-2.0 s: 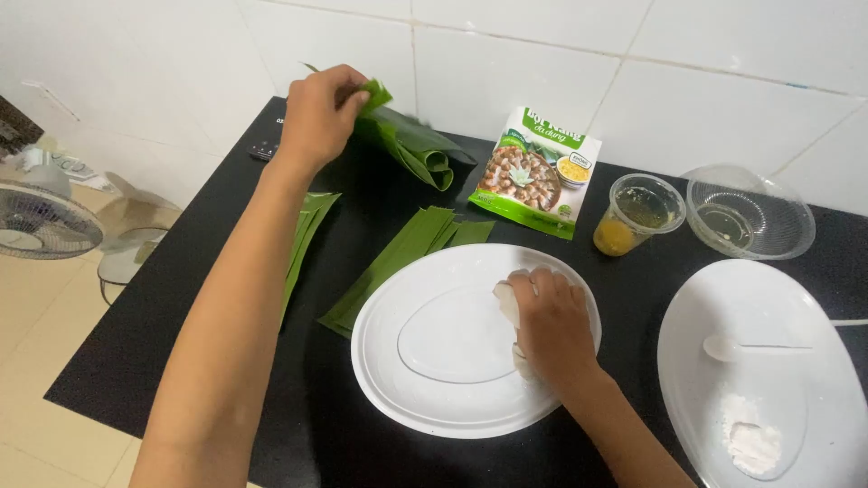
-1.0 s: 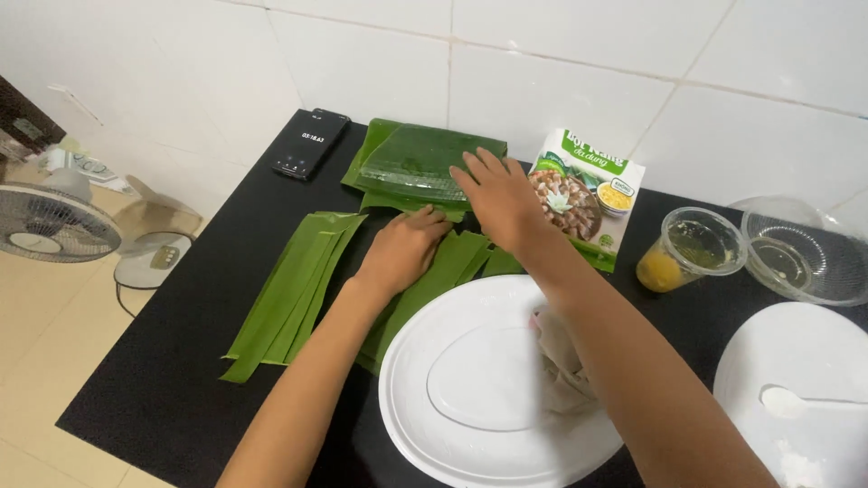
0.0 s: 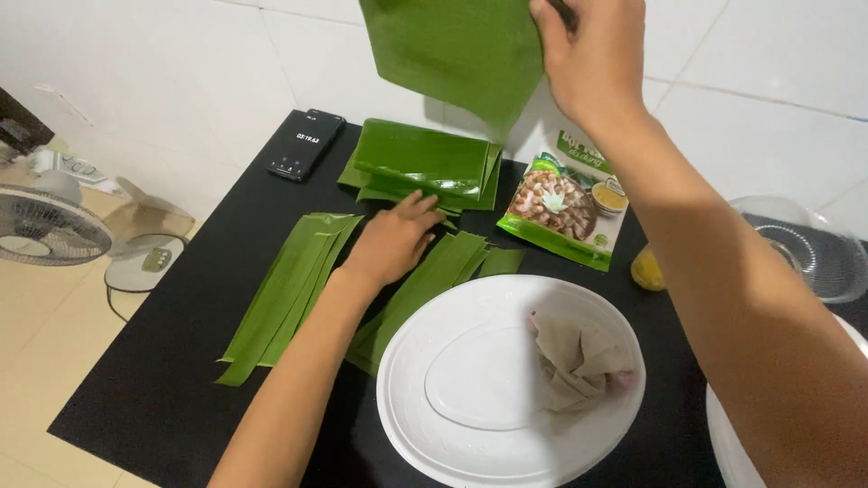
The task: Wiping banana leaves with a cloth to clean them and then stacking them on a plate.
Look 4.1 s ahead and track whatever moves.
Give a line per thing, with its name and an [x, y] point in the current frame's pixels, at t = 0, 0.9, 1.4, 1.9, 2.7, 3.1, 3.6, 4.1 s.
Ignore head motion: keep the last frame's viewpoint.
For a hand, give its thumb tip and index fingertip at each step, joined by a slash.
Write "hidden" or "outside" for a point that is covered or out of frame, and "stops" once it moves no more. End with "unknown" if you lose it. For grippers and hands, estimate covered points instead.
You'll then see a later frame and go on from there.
banana leaf piece with pointed corner: [454, 52] [588, 443] outside outside outside [585, 484] [588, 463] outside
left hand: [428, 236]/[441, 216] [531, 454]/[528, 406] [577, 461]/[590, 444] [578, 425]/[577, 402] [572, 415]/[580, 401] [557, 412]/[568, 393] [553, 400]/[551, 385] [548, 424]/[550, 409]
right hand: outside/[537, 5] [680, 360]/[679, 271] [656, 438]/[639, 370] [588, 404]/[573, 376] [589, 391]/[575, 382] [594, 375]/[580, 372] [580, 355]/[571, 335] [572, 366]/[571, 348]

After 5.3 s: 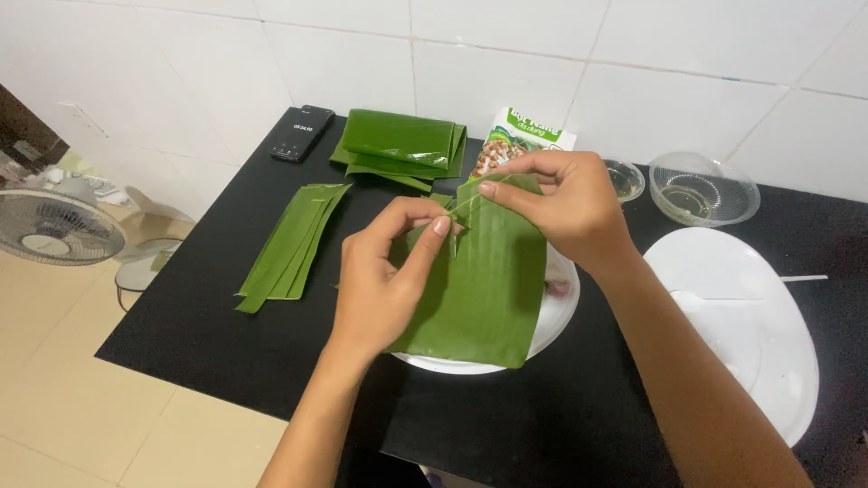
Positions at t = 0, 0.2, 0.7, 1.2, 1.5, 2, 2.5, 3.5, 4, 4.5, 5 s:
white and pink cloth: [556, 287] [556, 287] [556, 287] [556, 287] [556, 287] [506, 269] [486, 257] [490, 276] [493, 273] [441, 270] [469, 283]
banana leaf piece with pointed corner: [488, 278] [491, 273] [549, 225] [545, 234] [510, 268] [415, 259] [461, 287] [452, 282] [391, 269] [512, 289] [440, 280]
banana leaf strip: hidden hidden [366, 244] [354, 180] [382, 188] stops
left hand: [442, 222]/[454, 220] [433, 221]/[445, 218] [294, 178]/[298, 167] [285, 183]/[284, 187] [384, 189]/[369, 175] [362, 249]/[335, 221] [438, 288]/[421, 264] [406, 277]/[403, 290] [319, 273]/[321, 295] [437, 276]/[433, 288] [402, 278]/[400, 282]
right hand: [488, 186]/[489, 171] [502, 184]/[504, 183] [603, 143]/[601, 154] [615, 200]/[603, 196] [545, 215]/[553, 206] [492, 303]/[500, 250] [487, 258]/[500, 247] [502, 290]/[492, 259] [506, 269]/[489, 255] [434, 267]/[427, 264] [476, 281]/[462, 261]

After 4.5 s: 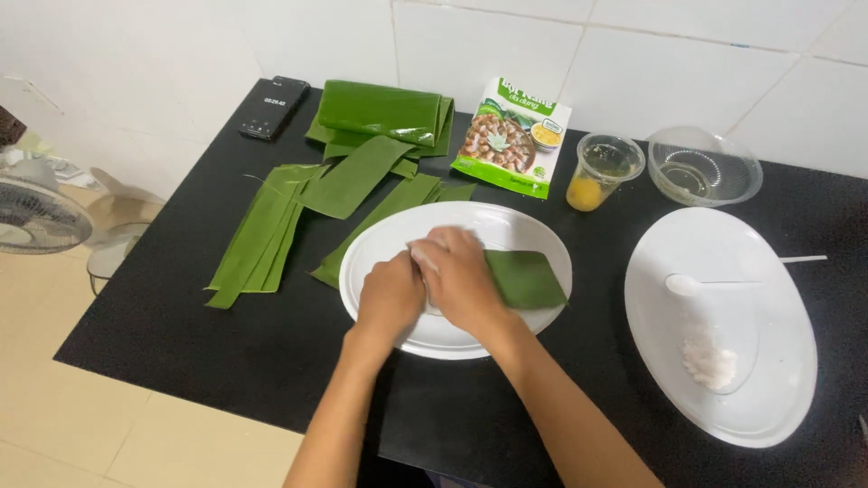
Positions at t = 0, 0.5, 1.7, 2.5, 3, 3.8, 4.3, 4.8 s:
white and pink cloth: [423, 266] [456, 276] [448, 269] [471, 278] [466, 276] [491, 270] [456, 277] [485, 270]
banana leaf piece with pointed corner: [502, 278] [425, 271] [428, 285] [444, 281] [444, 278] [411, 283] [439, 282] [378, 274]
left hand: [421, 266]/[418, 278] [383, 270]/[382, 273] [414, 283]/[411, 262] [412, 274]/[394, 249] [404, 284]/[410, 259] [346, 265]/[358, 257] [404, 281]/[406, 257] [313, 279]/[310, 261]
right hand: [418, 258]/[410, 254] [463, 270]/[449, 249] [450, 236]/[453, 222] [481, 268]/[470, 253] [481, 269]/[477, 262] [501, 228]/[502, 230] [465, 264]/[459, 249] [494, 256]/[491, 248]

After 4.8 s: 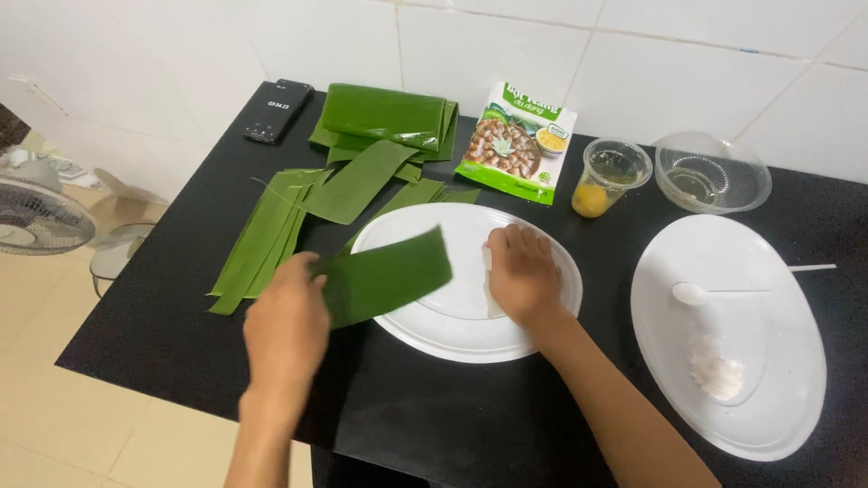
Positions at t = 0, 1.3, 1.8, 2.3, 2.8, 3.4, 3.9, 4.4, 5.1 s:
white and pink cloth: [491, 275] [507, 274] [439, 285] [519, 274] [453, 296] [527, 281] [565, 232] [431, 279] [515, 271]
banana leaf piece with pointed corner: [382, 278] [450, 299] [426, 280] [455, 287] [438, 265] [452, 298] [455, 288] [421, 276] [429, 280]
white oval plate: [465, 282] [465, 282] [471, 278] [466, 279] [471, 265] [471, 266] [469, 279] [465, 279] [460, 279]
left hand: [317, 282]/[314, 264] [391, 325]/[417, 313] [429, 315]/[432, 285] [426, 312]/[430, 289] [438, 312]/[437, 272] [457, 362]/[442, 293] [425, 281]/[421, 232] [433, 324]/[434, 299] [415, 324]/[400, 298]
right hand: [499, 260]/[496, 252] [506, 246]/[505, 237] [437, 274]/[437, 254] [527, 254]/[515, 245] [449, 281]/[452, 270] [543, 259]/[543, 252] [583, 192]/[584, 184] [425, 269]/[431, 266] [529, 242]/[522, 241]

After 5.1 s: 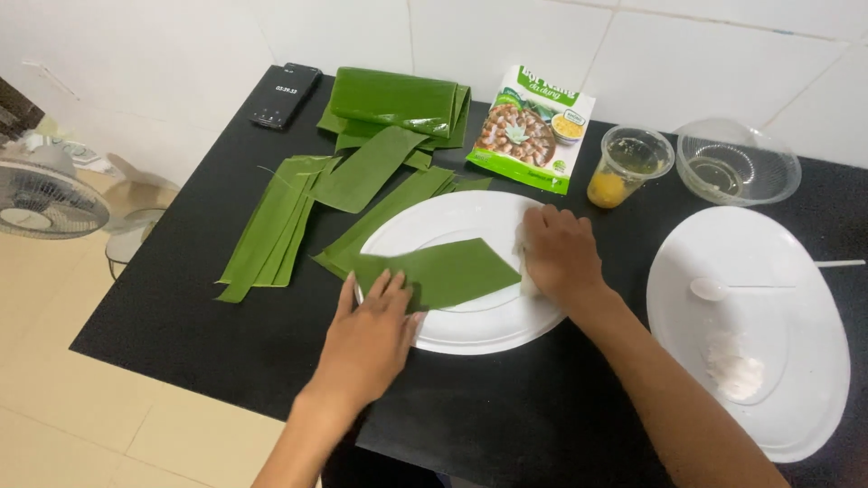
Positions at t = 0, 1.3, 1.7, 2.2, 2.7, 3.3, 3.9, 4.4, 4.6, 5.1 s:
white and pink cloth: [525, 264] [471, 265] [512, 256] [550, 245] [533, 234] [471, 274] [592, 288] [519, 293] [498, 340] [576, 291]
banana leaf piece with pointed corner: [437, 274] [431, 267] [423, 270] [447, 262] [354, 210] [389, 240] [399, 254] [437, 268] [437, 268] [426, 268]
left hand: [422, 319]/[407, 292] [432, 321]/[439, 279] [416, 301]/[411, 279] [459, 271]/[463, 220] [351, 158]/[356, 164] [406, 208]/[431, 208] [403, 203]/[432, 211] [424, 217]/[407, 221] stops
right hand: [540, 236]/[533, 234] [481, 273]/[465, 245] [518, 258]/[512, 240] [557, 213]/[557, 212] [537, 190]/[542, 211] [431, 307]/[406, 279] [599, 244]/[584, 262] [535, 317]/[527, 273] [522, 345]/[495, 318] [593, 287]/[580, 258]

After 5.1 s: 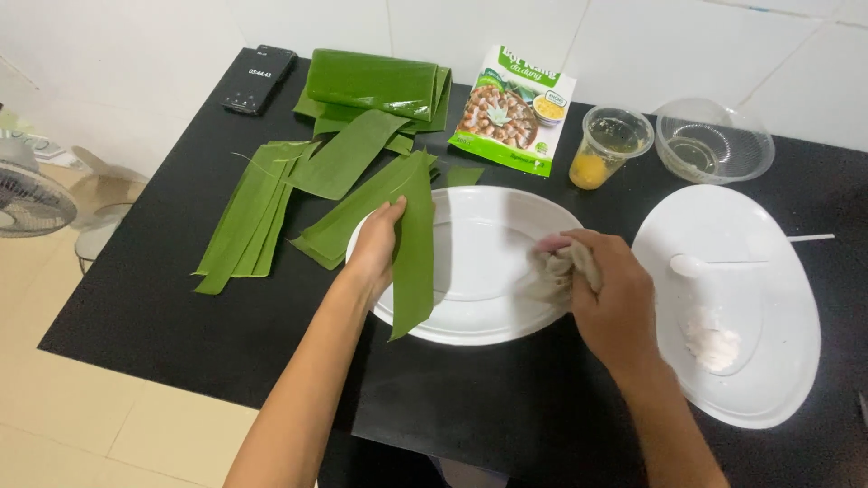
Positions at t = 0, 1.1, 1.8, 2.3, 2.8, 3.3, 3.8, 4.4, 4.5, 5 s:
white and pink cloth: [564, 268] [483, 305] [581, 229] [429, 247] [474, 250] [519, 235] [434, 247] [455, 239] stops
banana leaf piece with pointed corner: [414, 251] [410, 249] [455, 238] [502, 264] [408, 246] [430, 239] [447, 266] [188, 223] [176, 209] [240, 220]
white oval plate: [468, 264] [463, 269] [459, 263] [459, 263] [459, 263] [459, 263] [449, 268] stops
left hand: [412, 196]/[393, 201] [405, 199]/[388, 203] [408, 237]/[365, 205] [401, 251]/[402, 257] [356, 237]/[354, 247] [360, 277]/[378, 246] [390, 289]/[408, 287] [158, 264]/[120, 252] [146, 273]/[117, 265] [211, 270]/[171, 255]
right hand: [581, 264]/[568, 235] [476, 318]/[460, 315] [585, 192]/[621, 160] [433, 262]/[416, 246] [485, 274]/[465, 241] [552, 207]/[523, 201] [436, 258]/[414, 248] [467, 256]/[440, 234] stops

